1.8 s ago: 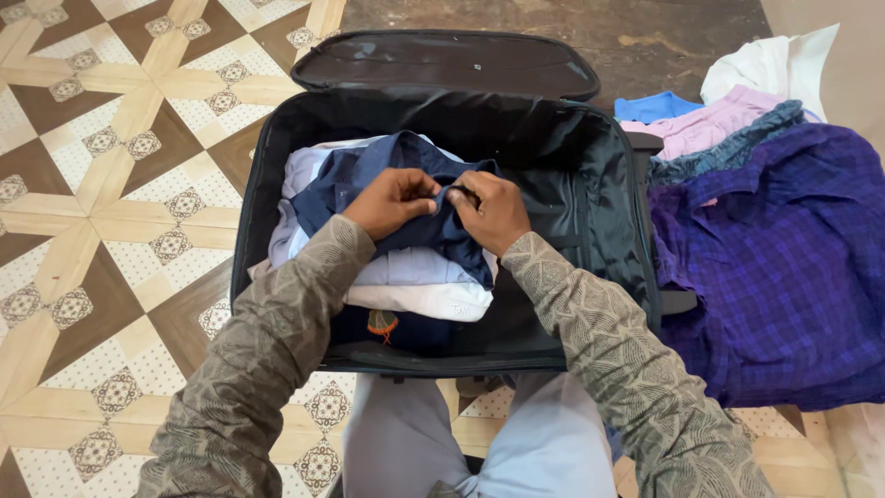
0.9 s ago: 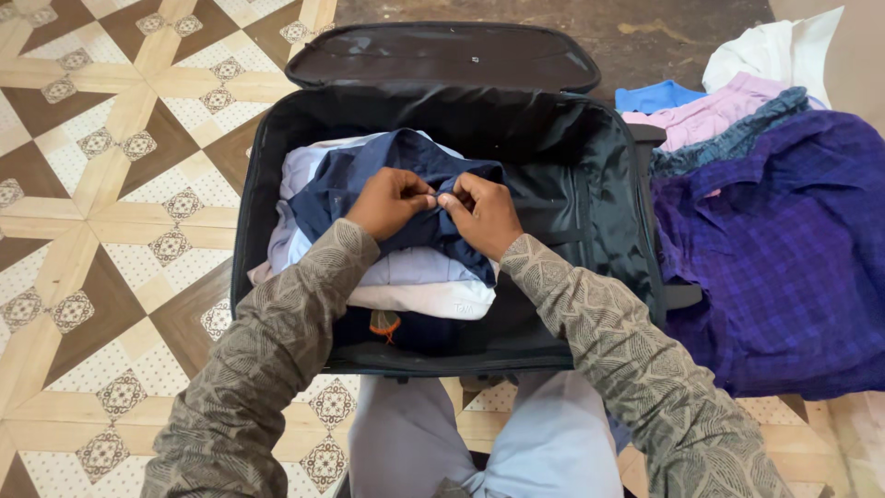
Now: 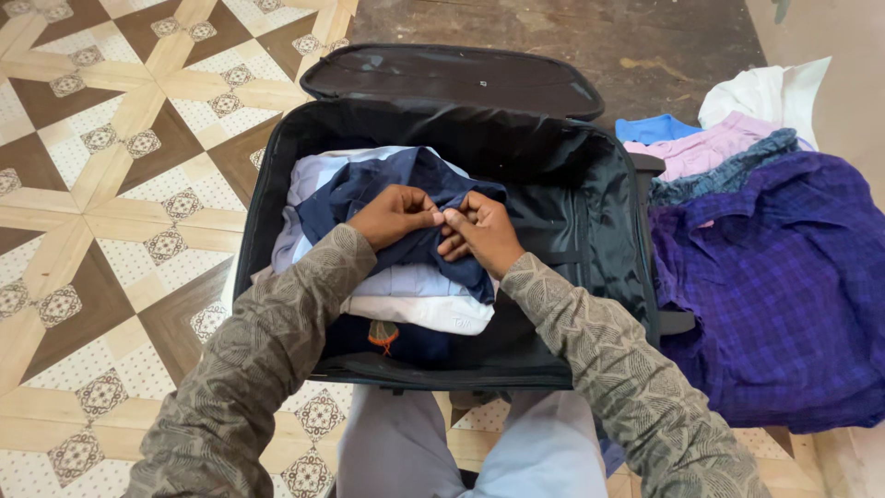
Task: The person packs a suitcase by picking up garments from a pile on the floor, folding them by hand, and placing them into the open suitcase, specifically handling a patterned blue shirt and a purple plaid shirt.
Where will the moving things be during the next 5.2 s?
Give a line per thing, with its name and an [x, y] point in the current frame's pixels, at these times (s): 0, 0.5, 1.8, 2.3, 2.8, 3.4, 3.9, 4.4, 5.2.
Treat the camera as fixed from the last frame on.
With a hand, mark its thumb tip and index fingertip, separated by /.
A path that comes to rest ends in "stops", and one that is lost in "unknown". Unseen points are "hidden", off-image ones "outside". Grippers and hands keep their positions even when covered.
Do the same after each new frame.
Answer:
navy blue patterned shirt: [401, 208] [401, 208] [408, 202] [409, 208] [408, 204] [408, 196] stops

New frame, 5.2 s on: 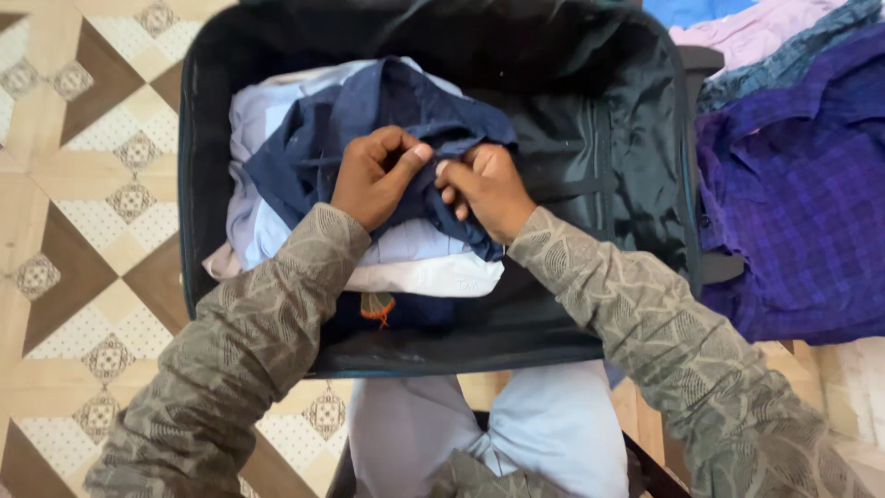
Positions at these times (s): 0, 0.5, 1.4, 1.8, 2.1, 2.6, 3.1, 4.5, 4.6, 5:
navy blue patterned shirt: [384, 144] [387, 145] [383, 156] [385, 151] [380, 157] [424, 140] [492, 209] [573, 366] [551, 392] [480, 427]
left hand: [424, 152]/[422, 160] [427, 156]/[423, 163] [426, 173]/[422, 175] [433, 183]/[429, 178] [432, 205]/[427, 185] [416, 192]/[397, 176] [405, 106]/[411, 94] [270, 415]/[203, 403] [234, 417]/[227, 397] outside/[518, 468]
right hand: [442, 169]/[440, 182] [435, 172]/[440, 180] [438, 190]/[439, 188] [443, 188]/[448, 186] [445, 195]/[449, 198] [470, 148]/[476, 147] [651, 29]/[647, 51] outside [870, 122]/outside [525, 254]/[511, 222]

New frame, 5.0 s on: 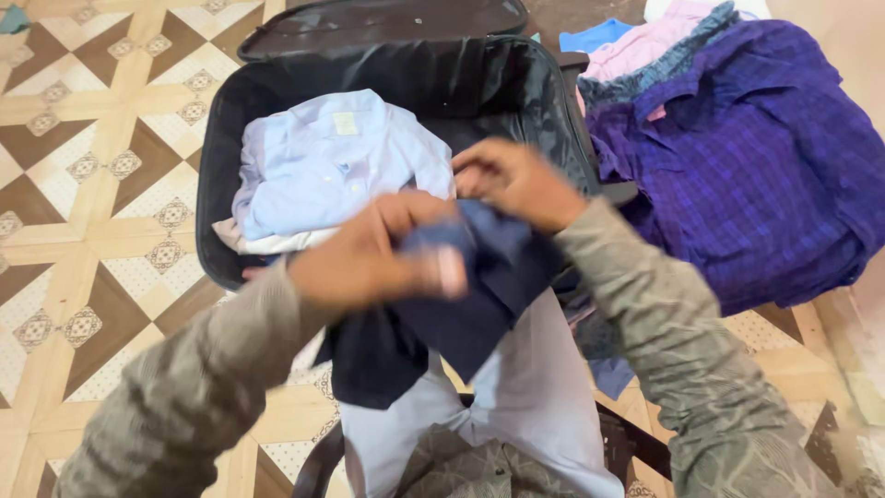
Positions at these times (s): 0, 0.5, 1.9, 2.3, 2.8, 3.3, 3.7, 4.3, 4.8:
navy blue patterned shirt: [442, 297] [447, 277] [531, 256] [440, 267] [452, 283] [458, 192] [425, 249] [441, 235] [426, 228]
left hand: [454, 294]/[456, 281] [401, 272]/[367, 255] [409, 346]/[390, 287] [356, 223]/[349, 213] [328, 297]/[321, 283] unknown
right hand: [475, 180]/[464, 163] [460, 217]/[452, 205] [742, 144]/[704, 144] [553, 151]/[535, 144] [526, 297]/[521, 234] [503, 81]/outside [466, 221]/[493, 200] [489, 121]/[497, 110] [414, 167]/[423, 175]

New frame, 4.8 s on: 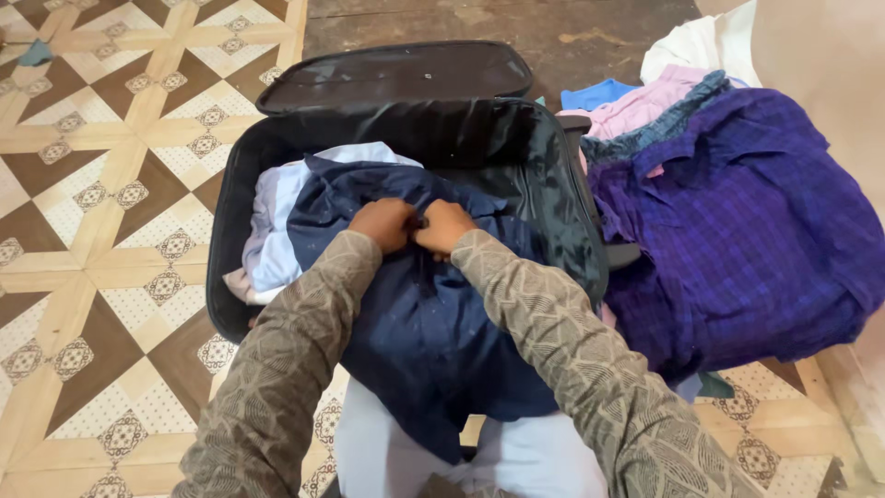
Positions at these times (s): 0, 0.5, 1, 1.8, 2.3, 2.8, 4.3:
left hand: [408, 230]/[414, 223] [434, 196]/[432, 193] [425, 191]/[424, 189] [426, 192]/[430, 190] [432, 195]/[430, 197] [432, 221]/[430, 217] [427, 205]/[426, 220]
right hand: [419, 232]/[428, 239] [439, 176]/[441, 184] [432, 187]/[433, 191] [440, 189]/[448, 192] [443, 189]/[449, 193] [453, 180]/[455, 183] [433, 210]/[439, 214]

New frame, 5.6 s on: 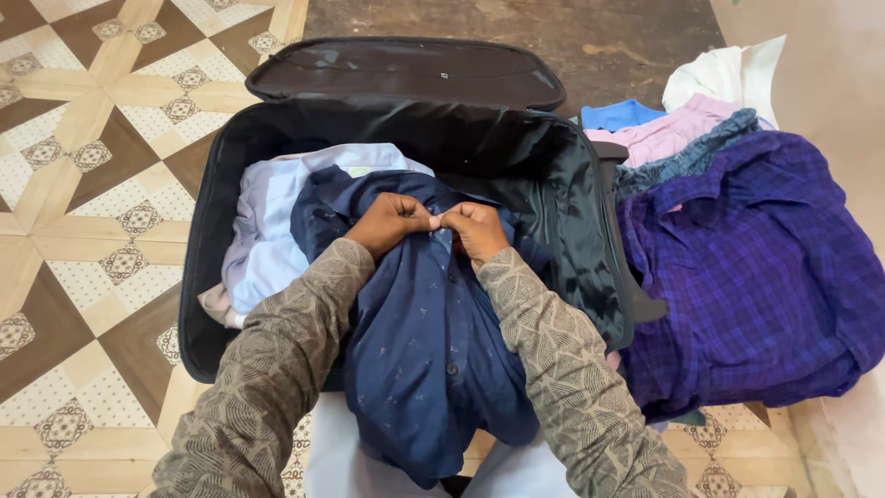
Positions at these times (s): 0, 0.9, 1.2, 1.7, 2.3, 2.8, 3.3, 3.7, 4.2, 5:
left hand: [435, 223]/[432, 228] [437, 229]/[435, 225] [439, 216]/[435, 214] [437, 223]/[452, 222] [430, 208]/[432, 218] [429, 206]/[433, 209] [439, 217]/[431, 228] [440, 229]/[434, 234] [436, 225]/[436, 228] [435, 210]/[436, 205]
right hand: [442, 219]/[444, 225] [445, 212]/[444, 216] [456, 203]/[457, 206] [466, 149]/[468, 153] [423, 225]/[451, 231] [432, 223]/[441, 236] [440, 211]/[447, 223] [445, 217]/[445, 219] [444, 212]/[444, 213] [448, 197]/[453, 203]

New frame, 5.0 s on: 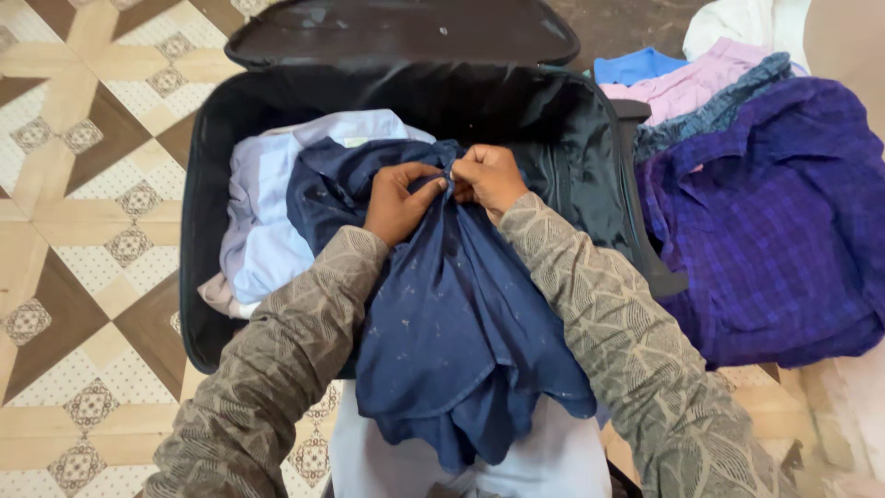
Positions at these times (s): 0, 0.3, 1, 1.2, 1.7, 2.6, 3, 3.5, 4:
left hand: [441, 182]/[442, 176] [442, 181]/[442, 178] [455, 233]/[466, 220] [457, 229]/[462, 224] [449, 213]/[454, 196] [442, 181]/[433, 182] [454, 199]/[443, 198] [450, 197]/[444, 205] [448, 188]/[442, 194]
right hand: [454, 167]/[459, 173] [455, 163]/[461, 168] [460, 158]/[468, 155] [457, 160]/[465, 156] [440, 171]/[447, 180] [450, 184]/[461, 196] [452, 175]/[456, 184] [454, 184]/[453, 187] [455, 172]/[458, 179]

